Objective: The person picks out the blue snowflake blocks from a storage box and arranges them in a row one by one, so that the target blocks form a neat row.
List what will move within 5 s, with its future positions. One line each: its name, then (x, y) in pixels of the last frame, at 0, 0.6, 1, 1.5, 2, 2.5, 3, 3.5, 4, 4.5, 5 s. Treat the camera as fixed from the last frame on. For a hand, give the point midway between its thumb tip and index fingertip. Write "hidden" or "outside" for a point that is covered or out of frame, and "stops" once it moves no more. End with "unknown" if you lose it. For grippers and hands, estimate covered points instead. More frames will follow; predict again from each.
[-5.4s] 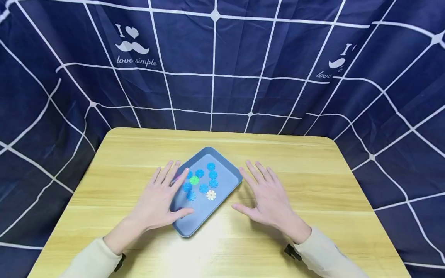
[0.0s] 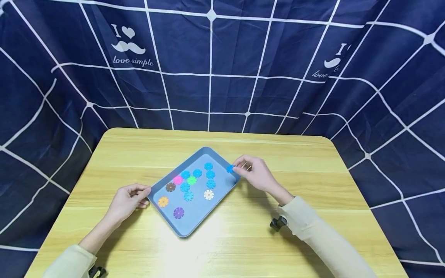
blue snowflake block: (230, 168) (243, 162) stops
right hand: (239, 169) (253, 162) (254, 162) (253, 163) (252, 164) (252, 164) (254, 164) (254, 166) (238, 172) (221, 180) (207, 188)

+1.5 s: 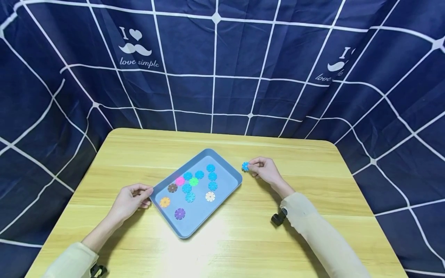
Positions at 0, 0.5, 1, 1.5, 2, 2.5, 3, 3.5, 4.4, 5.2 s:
right hand: (255, 166) (255, 166) (255, 166) (256, 166) (257, 169) (240, 174) (223, 182) (209, 190) (197, 196) (193, 201)

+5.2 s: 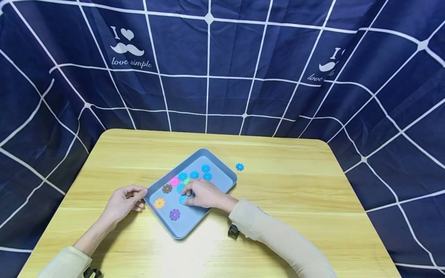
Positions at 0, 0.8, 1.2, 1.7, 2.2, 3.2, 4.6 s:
blue snowflake block: (184, 199) (184, 201) (185, 201) (188, 199) (194, 197) (211, 187) (237, 169)
right hand: (188, 202) (188, 204) (190, 202) (194, 198) (199, 195) (220, 185) (246, 168)

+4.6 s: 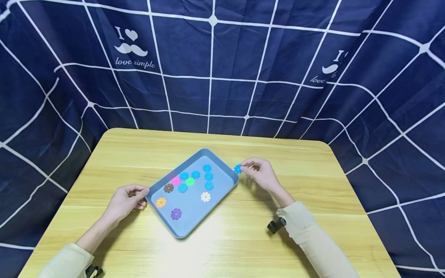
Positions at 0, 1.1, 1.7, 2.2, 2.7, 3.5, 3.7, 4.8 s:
blue snowflake block: (238, 169) (251, 167) stops
right hand: (247, 168) (260, 165) (260, 165) (259, 166) (260, 165) (257, 166) (254, 165) (228, 169)

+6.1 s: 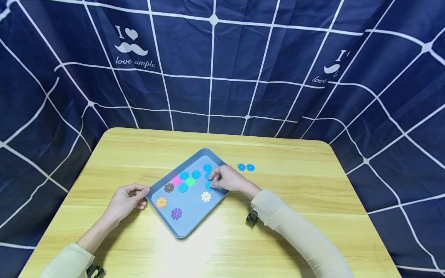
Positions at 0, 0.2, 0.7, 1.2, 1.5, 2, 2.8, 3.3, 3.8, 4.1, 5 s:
blue snowflake block: (209, 186) (209, 186) (207, 187) (207, 187) (208, 187) (210, 188) (215, 184) (221, 181) (230, 176) (238, 173) (253, 169)
right hand: (215, 185) (215, 187) (213, 188) (213, 189) (214, 189) (217, 187) (224, 183) (230, 180) (240, 176) (248, 174) (264, 169)

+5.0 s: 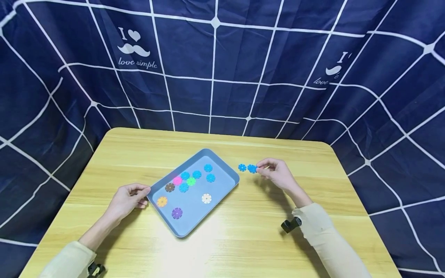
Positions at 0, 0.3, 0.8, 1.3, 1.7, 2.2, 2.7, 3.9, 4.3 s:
right hand: (264, 169) (267, 168) (269, 167) (268, 167) (270, 168) (270, 167) (270, 167) (263, 167) (253, 167)

